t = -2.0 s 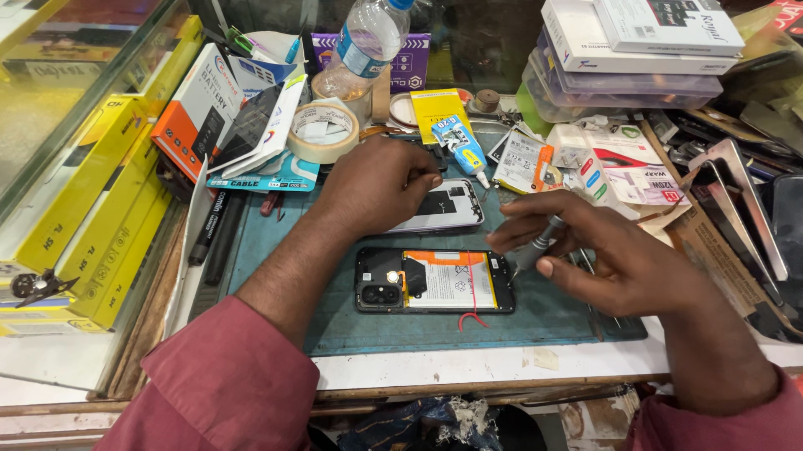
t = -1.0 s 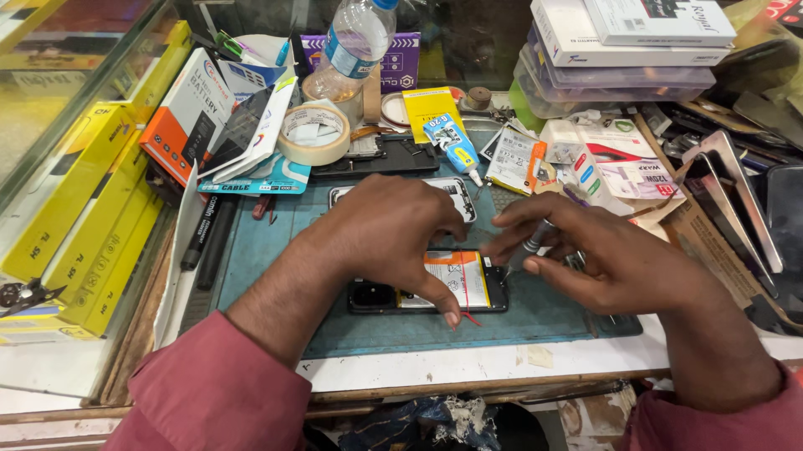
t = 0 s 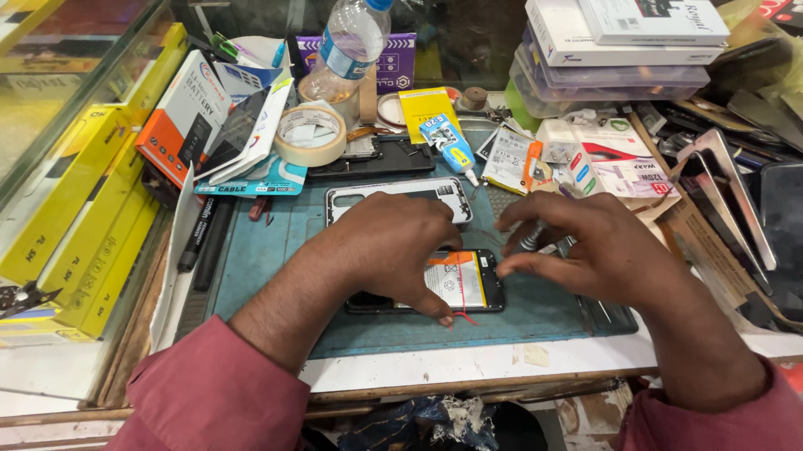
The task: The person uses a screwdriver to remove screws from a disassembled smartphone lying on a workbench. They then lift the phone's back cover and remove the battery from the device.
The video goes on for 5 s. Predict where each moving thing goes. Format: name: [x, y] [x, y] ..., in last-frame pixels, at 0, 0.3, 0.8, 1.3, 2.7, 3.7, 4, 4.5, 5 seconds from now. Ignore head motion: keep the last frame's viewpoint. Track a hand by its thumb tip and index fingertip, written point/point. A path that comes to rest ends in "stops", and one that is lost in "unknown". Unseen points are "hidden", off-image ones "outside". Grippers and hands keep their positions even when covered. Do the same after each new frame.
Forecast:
grey precision screwdriver: [524, 247] [585, 198] [569, 201] [573, 184] [508, 190] [510, 165] [506, 169] [506, 169] [498, 172]
opened black smartphone with exposed battery: [424, 281] [427, 281] [459, 280] [467, 276] stops
left hand: [441, 329]/[447, 249] [444, 324]/[444, 249] [476, 322]/[479, 250] [447, 210]/[450, 185] [414, 202]/[413, 198] [436, 201]/[445, 203] [441, 199]/[450, 204] [440, 201]/[450, 208] [443, 206]/[454, 211]
right hand: [511, 273]/[510, 227] [550, 205]/[565, 158] [533, 210]/[550, 165] [547, 189]/[561, 137] [500, 203]/[501, 161] [493, 176]/[518, 117] [493, 182]/[511, 128] [493, 179]/[510, 132] [491, 185]/[502, 134]

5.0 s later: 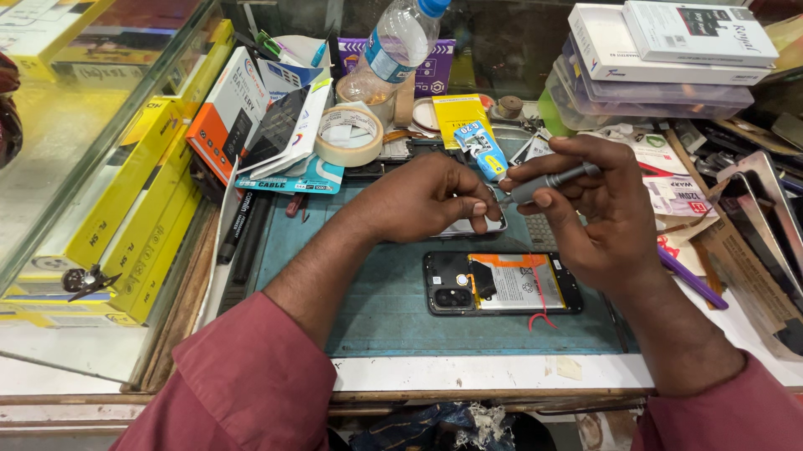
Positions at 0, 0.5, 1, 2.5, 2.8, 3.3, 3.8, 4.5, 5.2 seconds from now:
grey precision screwdriver: [548, 182] [509, 254] [502, 258] [504, 272] [496, 264] [533, 221] [565, 193] [576, 187] [574, 187]
left hand: [486, 212]/[495, 217] [454, 265]/[449, 236] [449, 270]/[440, 238] [451, 212]/[454, 203] [452, 211]/[453, 204] [457, 218]/[453, 209] [481, 205]/[480, 202] [488, 196]/[516, 181] [491, 195]/[522, 180]
right hand: [539, 194]/[557, 145] [501, 275]/[484, 222] [491, 280]/[476, 230] [492, 305]/[471, 248] [490, 296]/[466, 231] [510, 239]/[527, 176] [537, 203]/[578, 147] [545, 198]/[594, 140] [546, 196]/[593, 136]

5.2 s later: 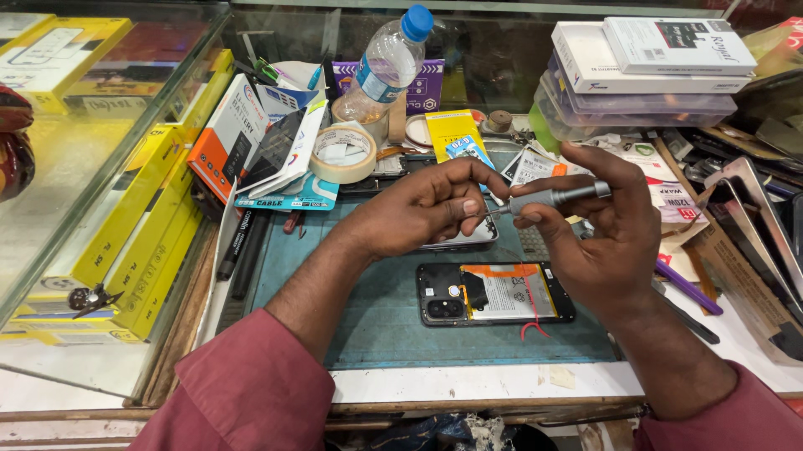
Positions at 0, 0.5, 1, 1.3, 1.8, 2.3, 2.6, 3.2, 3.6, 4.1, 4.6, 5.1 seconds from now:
grey precision screwdriver: [555, 198] [556, 199] [552, 195] [546, 196] [486, 233] [477, 237] [467, 244] [468, 239] [478, 233] [481, 234] [536, 190] [516, 205]
left hand: [478, 209]/[507, 193] [481, 209]/[510, 189] [477, 210]/[510, 186] [469, 202]/[495, 184] [430, 276]/[417, 254] [429, 279]/[417, 256] [428, 279]/[416, 256] [429, 278]/[418, 256] [428, 278]/[418, 253] [429, 278]/[421, 251] [443, 225]/[450, 216] [447, 234]/[451, 227]
right hand: [529, 208]/[568, 150] [528, 210]/[571, 151] [532, 211]/[570, 142] [530, 213]/[565, 143] [483, 247]/[482, 199] [475, 252]/[474, 203] [474, 254]/[462, 193] [469, 254]/[458, 191] [478, 248]/[469, 191] [477, 251]/[467, 184] [516, 198]/[539, 139] [498, 217]/[515, 161]

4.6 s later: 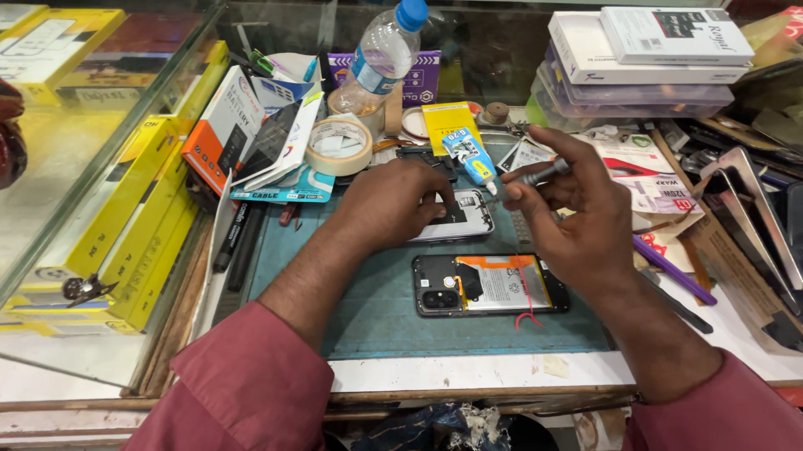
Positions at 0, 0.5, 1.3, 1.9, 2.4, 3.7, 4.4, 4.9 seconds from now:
grey precision screwdriver: [532, 179] [513, 195] [525, 189] [524, 192] [523, 189] [448, 262] [427, 273] [430, 274]
left hand: [440, 215]/[447, 206] [443, 225]/[448, 218] [461, 183]/[454, 185] [459, 220]/[466, 221] [465, 213]/[472, 221] [436, 239]/[426, 226] [433, 203]/[418, 203] [426, 210]/[420, 203]
right hand: [512, 188]/[535, 128] [494, 207]/[511, 150] [504, 200]/[524, 139] [503, 203]/[525, 143] [508, 199]/[532, 138] [449, 280]/[438, 207] [436, 290]/[417, 216] [433, 295]/[413, 219]

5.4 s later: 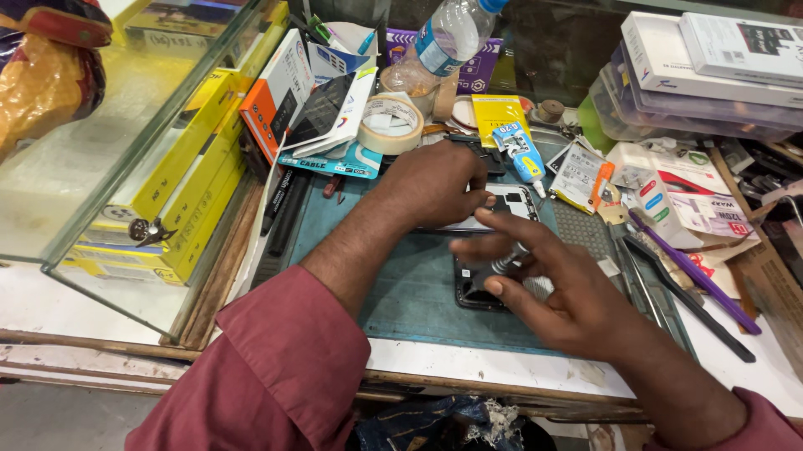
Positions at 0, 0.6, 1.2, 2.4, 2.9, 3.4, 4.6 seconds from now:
grey precision screwdriver: [499, 267] [496, 276] [647, 178] [617, 196] [610, 198] [599, 196] [523, 255]
left hand: [484, 203]/[475, 194] [486, 202]/[475, 195] [488, 212]/[499, 207] [518, 214]/[524, 212] [528, 216]/[531, 221] [525, 209]/[530, 214] [486, 196]/[486, 189]
right hand: [493, 286]/[483, 213] [484, 302]/[477, 232] [610, 177]/[677, 125] [584, 203]/[641, 139] [576, 206]/[629, 140] [575, 212]/[623, 142] [512, 276]/[519, 207]

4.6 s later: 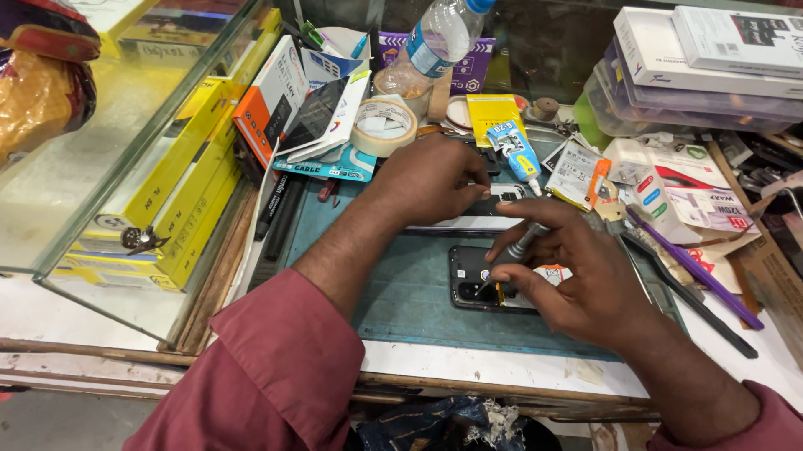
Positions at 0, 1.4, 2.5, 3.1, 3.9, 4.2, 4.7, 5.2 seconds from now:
grey precision screwdriver: [514, 252] [494, 219] [485, 213] [487, 214] [505, 210] [515, 203] [573, 169] [542, 179]
left hand: [479, 194]/[480, 187] [468, 196]/[472, 187] [471, 206]/[474, 198] [470, 208]/[474, 198] [472, 206]/[476, 196] [475, 207]/[477, 197] [470, 192]/[476, 191] [470, 203]/[474, 197]
right hand: [505, 273]/[508, 204] [488, 233]/[494, 180] [475, 230]/[472, 168] [488, 228]/[481, 171] [489, 227]/[491, 170] [508, 217]/[518, 161] [554, 178]/[581, 121] [538, 192]/[547, 136]

